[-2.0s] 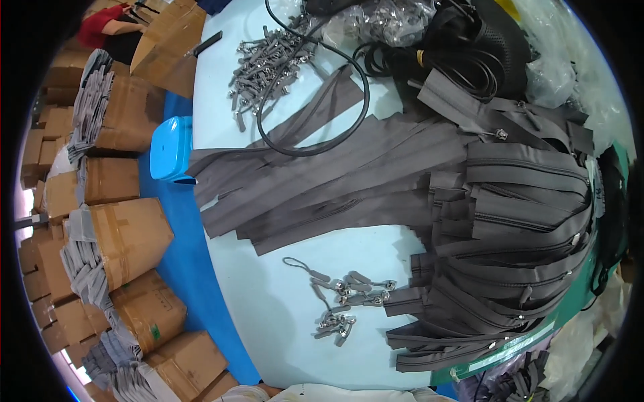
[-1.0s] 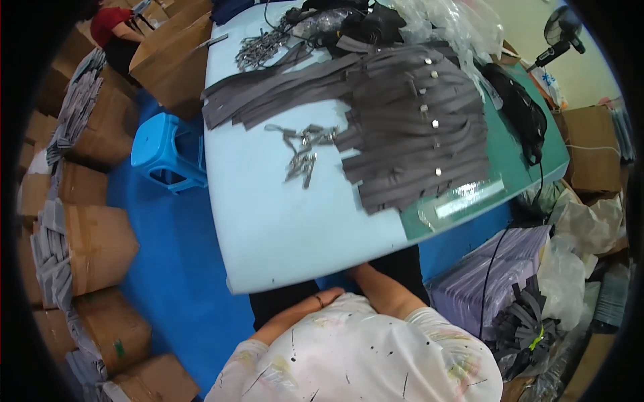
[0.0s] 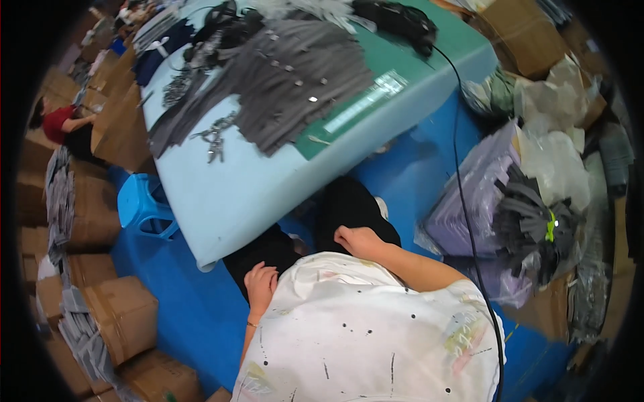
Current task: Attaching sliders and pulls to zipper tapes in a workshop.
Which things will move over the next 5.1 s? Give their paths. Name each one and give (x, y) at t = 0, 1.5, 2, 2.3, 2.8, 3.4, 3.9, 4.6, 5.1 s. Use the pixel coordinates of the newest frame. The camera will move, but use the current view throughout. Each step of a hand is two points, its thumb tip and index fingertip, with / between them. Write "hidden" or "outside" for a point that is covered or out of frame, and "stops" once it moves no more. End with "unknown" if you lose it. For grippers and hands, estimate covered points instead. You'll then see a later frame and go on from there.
grey zipper tape: hidden (192, 95) (248, 197) (258, 183) (245, 203) (238, 213) (234, 212) (232, 206) (232, 211)
left hand: (278, 277)/(278, 272) (174, 108)/(176, 110) (247, 213)/(256, 200) (241, 211)/(240, 190) (230, 185)/(232, 181) (216, 189)/(214, 186) (215, 179)/(221, 179) (225, 164)/(226, 159) (226, 166)/(227, 162)
right hand: (342, 240)/(343, 236) (305, 150)/(304, 147) (257, 165)/(241, 166) (251, 183)/(244, 196) (241, 176)/(240, 160) (230, 179)/(231, 184) (253, 110)/(250, 110) (234, 152)/(224, 148) (233, 155)/(219, 149)

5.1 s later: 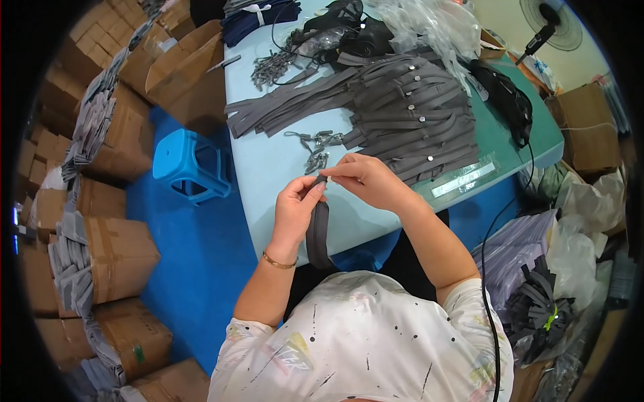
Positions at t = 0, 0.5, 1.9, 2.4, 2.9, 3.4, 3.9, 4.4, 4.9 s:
grey zipper tape: (317, 236) (319, 232) (319, 235) (328, 235) (330, 235) (333, 235) (334, 235) (331, 237) (330, 241)
metal zipper slider with grey pull: (322, 175) (322, 174) (330, 186) (331, 194) (334, 194) (333, 192) (334, 193) (329, 195) (329, 200)
left hand: (323, 187)/(323, 181) (305, 176)/(305, 168) (322, 193)/(328, 183) (323, 199)/(323, 192) (328, 199)/(328, 197) (333, 202)/(336, 203) (333, 203)/(338, 200) (330, 203)/(334, 201) (330, 211)/(330, 213)
right hand: (336, 180)/(324, 169) (326, 177)/(322, 171) (333, 195)/(338, 184) (339, 200)/(333, 187) (341, 199)/(333, 190) (341, 197)/(334, 188) (342, 199)/(335, 188) (340, 199)/(333, 191) (337, 203)/(334, 197)

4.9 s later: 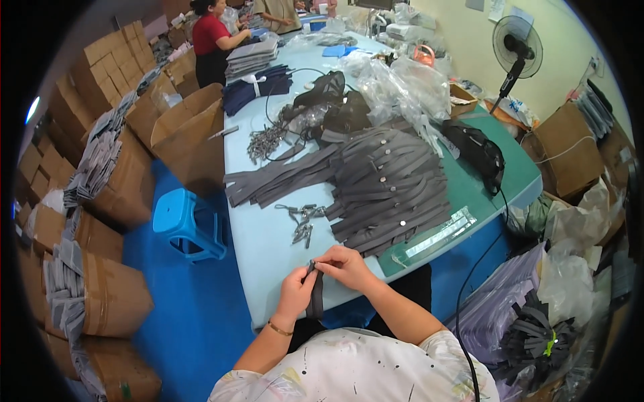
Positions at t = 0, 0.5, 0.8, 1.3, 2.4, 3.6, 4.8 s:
left hand: (315, 273)/(314, 275) (316, 271)/(317, 269) (316, 272)/(318, 270) (315, 275)/(318, 275) (316, 269)/(319, 266) (265, 174)/(258, 169) (268, 182)/(264, 179)
right hand: (320, 266)/(317, 261) (320, 266)/(319, 262) (319, 267)/(320, 264) (320, 267)/(320, 263) (324, 267)/(322, 263) (427, 198)/(435, 188) (321, 230)/(313, 226)

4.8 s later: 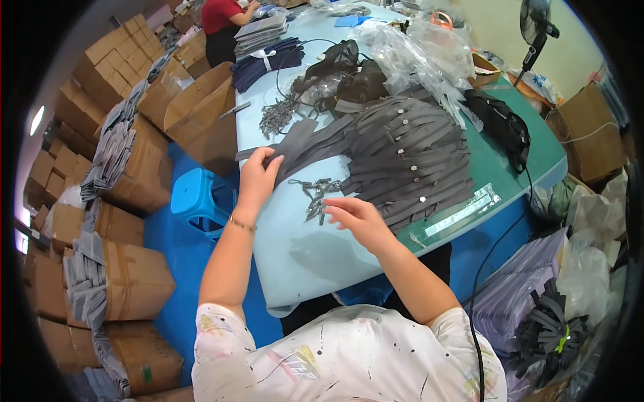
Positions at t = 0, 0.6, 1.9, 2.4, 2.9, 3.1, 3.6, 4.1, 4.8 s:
bunch of grey zipper tapes: (290, 147) (288, 241) (279, 249) (279, 260) (283, 261) (283, 261) (295, 273) (307, 277) (311, 273)
left hand: (280, 160)/(275, 157) (284, 233)/(282, 217) (243, 225)/(250, 214) (234, 229)/(241, 214) (235, 230)/(242, 219) (238, 230)/(244, 221) (298, 254)/(305, 246) (303, 244)/(318, 243) (313, 249)/(315, 246)
right hand: (335, 210)/(327, 205) (309, 257)/(298, 229) (366, 259)/(364, 243) (349, 277)/(345, 261) (336, 269)/(330, 258) (334, 272)/(326, 260) (328, 256)/(327, 232) (342, 234)/(343, 225) (320, 266)/(322, 247)

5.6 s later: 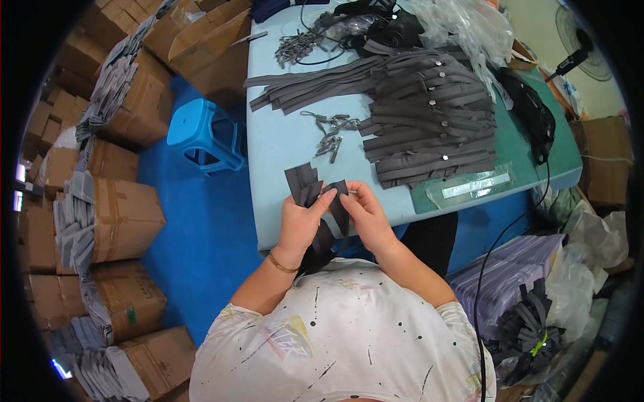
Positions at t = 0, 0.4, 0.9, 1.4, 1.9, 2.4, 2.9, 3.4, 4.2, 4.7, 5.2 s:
bunch of grey zipper tapes: (320, 223) (328, 230) (323, 230) (318, 211) (322, 200) (327, 201) (328, 194) (328, 195) (330, 200) (332, 200) (324, 203)
metal zipper slider with grey pull: hidden hidden hidden (339, 137) (344, 161) (342, 170) (346, 167) (349, 167) (339, 164) (335, 159) (323, 164)
left hand: (334, 196)/(331, 186) (330, 205)/(330, 195) (323, 206)/(322, 193) (317, 176)/(322, 177) (333, 169)/(330, 166) (333, 170)/(332, 169) (337, 170)/(336, 168) (341, 177)/(341, 173) (340, 169)/(333, 165) (330, 169)/(329, 157) (315, 165)/(314, 159)
right hand: (345, 195)/(337, 189) (349, 196)/(344, 186) (335, 188)/(328, 191) (346, 140)/(339, 133) (352, 158)/(342, 159) (352, 168)/(350, 158) (354, 165)/(355, 155) (356, 169)/(358, 156) (348, 170)/(346, 159) (351, 156)/(345, 134) (345, 168)/(342, 163)

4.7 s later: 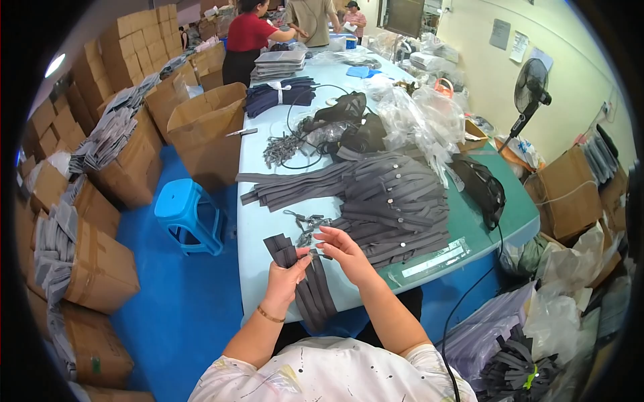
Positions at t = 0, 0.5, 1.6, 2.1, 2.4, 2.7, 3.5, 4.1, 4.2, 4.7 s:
bunch of grey zipper tapes: (310, 284) (304, 287) (299, 289) (299, 295) (296, 294) (298, 297) (305, 291) (309, 292) stops
metal zipper slider with grey pull: (313, 251) (303, 255) (305, 262) (309, 269) (311, 270) (314, 271) (320, 268) stops
left hand: (309, 259)/(308, 250) (297, 255)/(296, 250) (299, 263)/(300, 257) (306, 270)/(306, 265) (306, 271)/(307, 266) (309, 273)/(310, 269) (317, 274)/(315, 270) (317, 274)/(315, 272) (317, 274)/(315, 272) (322, 278)/(321, 279)
right hand: (325, 248)/(321, 230) (321, 259)/(318, 255) (316, 267)/(317, 264) (318, 273)/(320, 274) (318, 273)/(320, 276) (319, 276)/(322, 276) (327, 273)/(320, 261) stops

